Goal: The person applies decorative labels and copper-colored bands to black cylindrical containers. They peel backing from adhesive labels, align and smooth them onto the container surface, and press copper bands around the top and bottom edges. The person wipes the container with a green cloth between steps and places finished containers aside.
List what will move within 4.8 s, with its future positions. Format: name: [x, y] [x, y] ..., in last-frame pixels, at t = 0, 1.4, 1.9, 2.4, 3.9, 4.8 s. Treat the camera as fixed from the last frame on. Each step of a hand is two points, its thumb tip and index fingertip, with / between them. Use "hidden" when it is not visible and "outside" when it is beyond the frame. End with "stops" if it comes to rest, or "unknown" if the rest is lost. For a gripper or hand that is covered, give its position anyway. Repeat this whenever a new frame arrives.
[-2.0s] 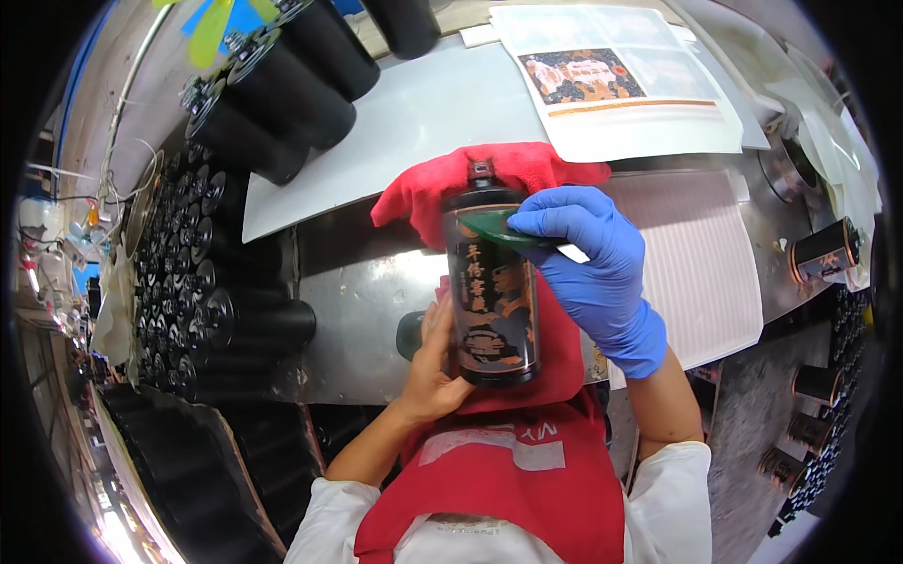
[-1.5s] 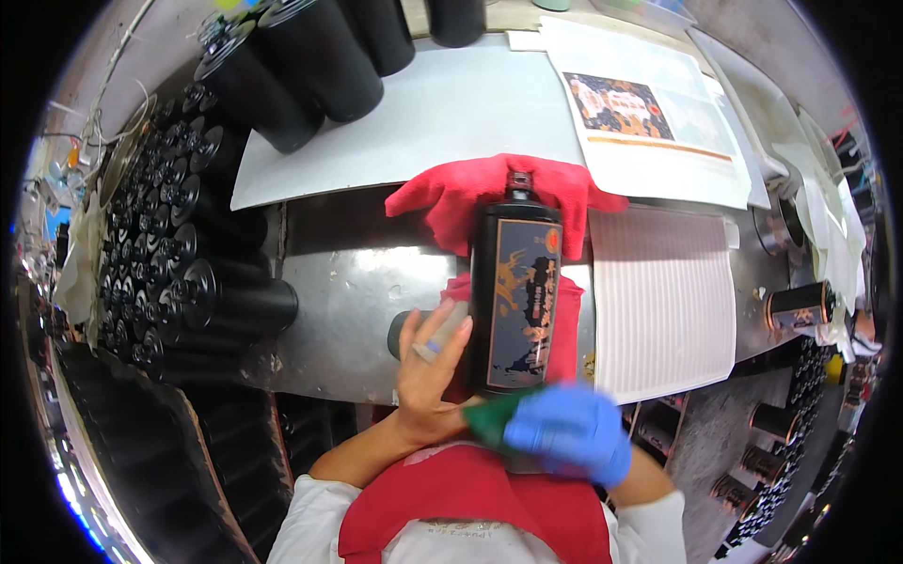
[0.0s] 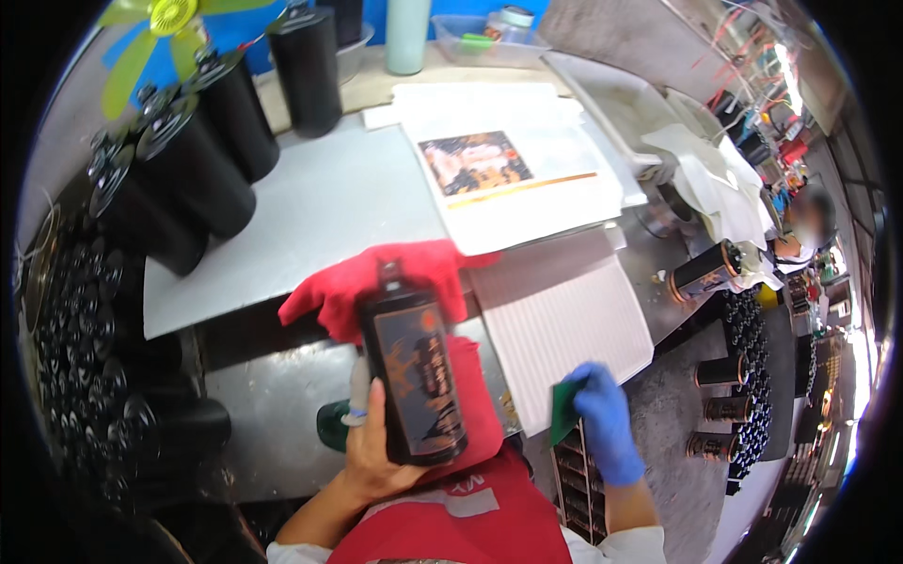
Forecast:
black labeled bottle: [411, 369] [417, 378] [402, 378] [403, 386] [415, 379] [425, 375]
green squeegee: [564, 409] [564, 302] [571, 327] [581, 367] [541, 329] [551, 326]
copper decal strip: [522, 190] [507, 233] [524, 381] [453, 361] [428, 314] [438, 313]
left hand: [447, 449]/[380, 385] [445, 459]/[383, 385] [466, 476]/[433, 394] [402, 383]/[404, 377] [372, 320]/[358, 321] [476, 464]/[469, 406]
right hand: [572, 391]/[572, 392] [540, 253]/[532, 260] [565, 393]/[546, 378] [521, 341]/[515, 338] [492, 298]/[495, 300] [499, 298]/[501, 300]

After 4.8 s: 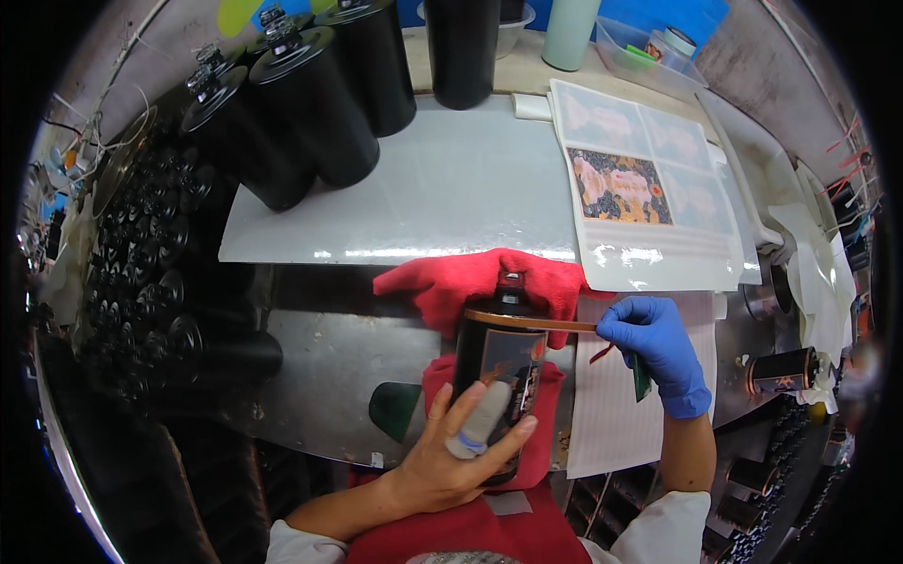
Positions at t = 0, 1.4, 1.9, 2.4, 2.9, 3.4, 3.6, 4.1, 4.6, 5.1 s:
green squeegee: [641, 375] [625, 392] [627, 391] [625, 383] [608, 376] [610, 394] [614, 390] [622, 396] stops
copper decal strip: [536, 323] [516, 331] [526, 329] [525, 329] [512, 331] [509, 327] [513, 329] [521, 329] stops
left hand: [512, 483]/[533, 430] [452, 386]/[414, 328] [484, 319]/[439, 291] [482, 320]/[437, 292] [522, 482]/[535, 433] [525, 494]/[530, 429] [530, 491]/[535, 425] [477, 326]/[451, 312] stops
right hand: [602, 328]/[602, 330] [577, 339]/[577, 339] [584, 340]/[585, 340] [583, 332]/[584, 334] [566, 328]/[565, 328] [559, 342]/[559, 342] [568, 340]/[568, 340] [577, 341]/[579, 341] stops

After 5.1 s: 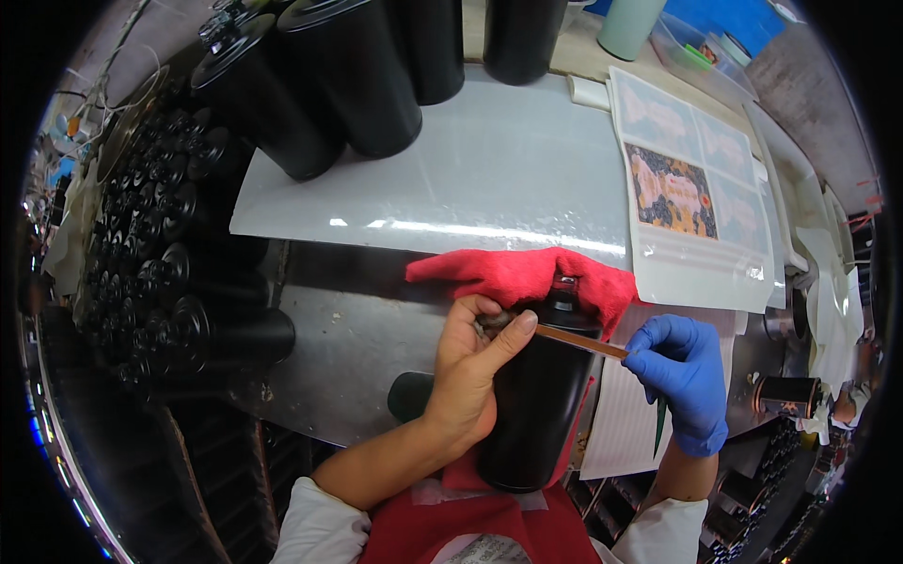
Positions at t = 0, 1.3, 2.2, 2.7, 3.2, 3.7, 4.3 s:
green squeegee: [660, 419] [626, 401] [621, 411] [620, 411] [620, 413] [632, 379] [612, 362]
copper decal strip: [571, 338] [545, 333] [563, 334] [566, 334] [567, 333] [555, 328] [553, 318]
left hand: [526, 321]/[500, 307] [539, 493]/[563, 435] [538, 312]/[476, 237] [550, 315]/[486, 242] [549, 316]/[490, 240] [574, 396]/[477, 263] [526, 470]/[546, 432]
right hand: [625, 359]/[627, 356] [591, 339]/[591, 339] [594, 355]/[596, 358] [594, 356]/[596, 359] [594, 355]/[596, 358] [646, 367]/[635, 348] [619, 352]/[638, 309]

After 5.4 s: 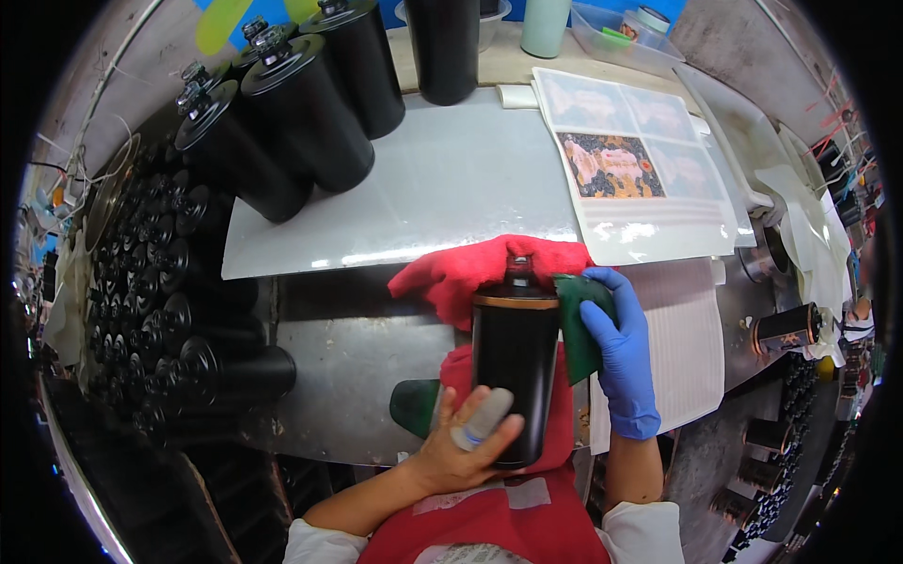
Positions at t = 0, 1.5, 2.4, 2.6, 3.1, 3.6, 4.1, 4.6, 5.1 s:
green squeegee: [581, 324] [682, 314] hidden hidden hidden [618, 474] [632, 466] [656, 354] [683, 398]
copper decal strip: [515, 302] [512, 303] [493, 299] [515, 292] [509, 277] [509, 273] [515, 280] [515, 291] [509, 302]
translucent white cover sheet: [666, 345] [666, 345] [666, 345] [666, 345] [666, 345] [651, 369] [642, 357] [642, 324] [647, 306]
left hand: [518, 465]/[518, 418] [509, 442]/[460, 370] [434, 379]/[514, 375] [507, 456]/[489, 368] [519, 437]/[461, 367] [514, 441]/[461, 370] [522, 437]/[469, 368] [521, 441]/[474, 374] [511, 454]/[484, 381]
right hand: [583, 311]/[588, 279] [684, 253]/[670, 260] [606, 460]/[613, 432] [607, 456]/[614, 432] [597, 453]/[603, 438] [602, 450]/[609, 435] [609, 441]/[611, 437] [659, 295]/[664, 284] [671, 359]/[670, 326]

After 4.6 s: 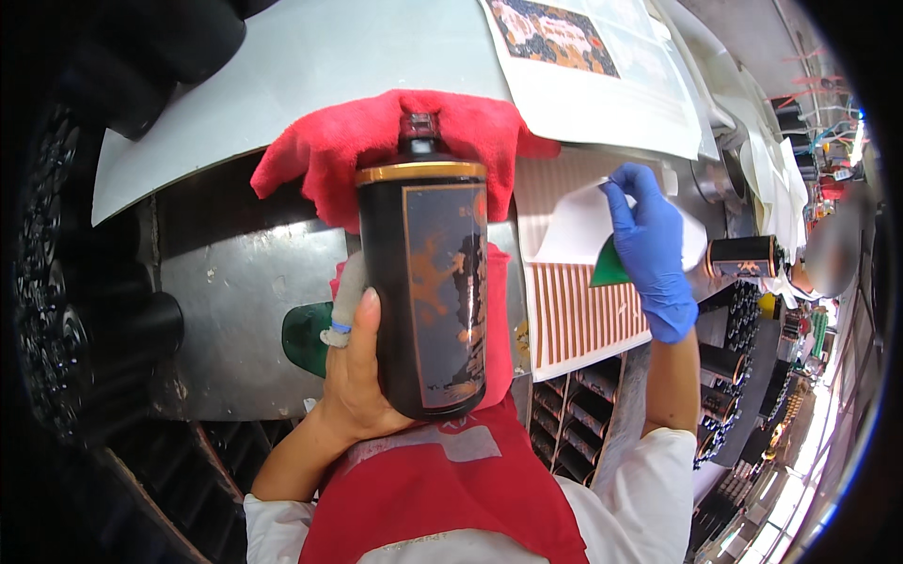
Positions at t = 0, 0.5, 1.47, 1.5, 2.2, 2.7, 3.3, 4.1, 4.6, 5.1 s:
black labeled bottle: [423, 279] [417, 281] [400, 287] [399, 289] [421, 283] [433, 281] [428, 284] stops
green squeegee: [611, 264] [641, 318] [831, 275] [822, 279] [679, 273] [701, 293] [675, 462] [594, 439] [602, 401] [595, 396]
copper decal strip: [420, 171] [414, 187] [393, 194] [391, 196] [421, 174] [424, 171] [416, 163] stops
translucent white cover sheet: [593, 226] [590, 211] [852, 202] [843, 204] hidden hidden hidden hidden hidden hidden
copper decal strip: hidden hidden [693, 233] [693, 233] [691, 245] [713, 276] hidden [454, 488] [472, 439] [482, 430]
left hand: [449, 376]/[368, 293] [438, 394]/[387, 301] [334, 330]/[387, 281] [338, 334]/[376, 277] [440, 381]/[378, 306] [447, 372]/[398, 296] [444, 398]/[408, 302] [402, 431]/[395, 423] [407, 404]/[393, 403] [421, 403]/[382, 390]
right hand: [615, 192]/[620, 180] [623, 271]/[622, 233] [845, 247]/[839, 240] [833, 252]/[827, 246] [664, 237]/[666, 237] [690, 238]/[685, 242] [605, 435]/[586, 421] [537, 405]/[539, 389] [553, 366]/[556, 358] [549, 358]/[551, 351]

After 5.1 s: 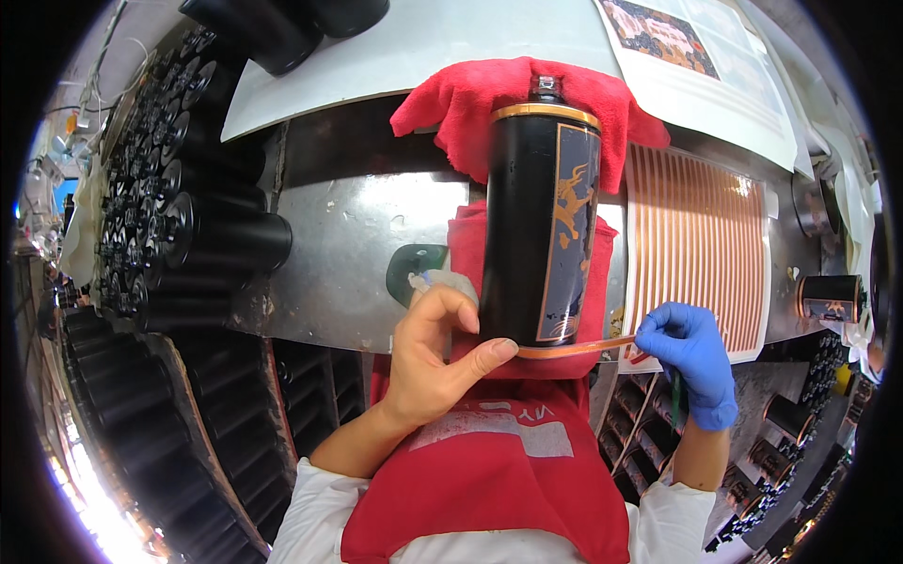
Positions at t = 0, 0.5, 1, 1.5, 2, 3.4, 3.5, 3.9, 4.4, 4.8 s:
green squeegee: [674, 395] [668, 386] [655, 399] [638, 404] [629, 405] [608, 409] [607, 408] [679, 331] [563, 387] [607, 365]
copper decal strip: [570, 350] [601, 340] [579, 342] [561, 344] [541, 347] [522, 349] [522, 350] [538, 352] [564, 345] [518, 347]
left hand: [508, 348]/[474, 326] [550, 336]/[577, 284] [547, 359]/[541, 255] [546, 353]/[560, 263] [529, 330]/[505, 246] [539, 346]/[494, 218] [542, 346]/[495, 217] [558, 363]/[509, 211] [539, 331]/[568, 248] [517, 337]/[467, 227]
right hand: [639, 344]/[642, 338] [631, 334]/[631, 330] [610, 345]/[613, 339] [590, 351]/[593, 345] [579, 347]/[582, 342] [562, 339]/[566, 337] [570, 327]/[571, 330] [677, 322]/[675, 290] [557, 387]/[586, 346] [593, 363]/[618, 329]

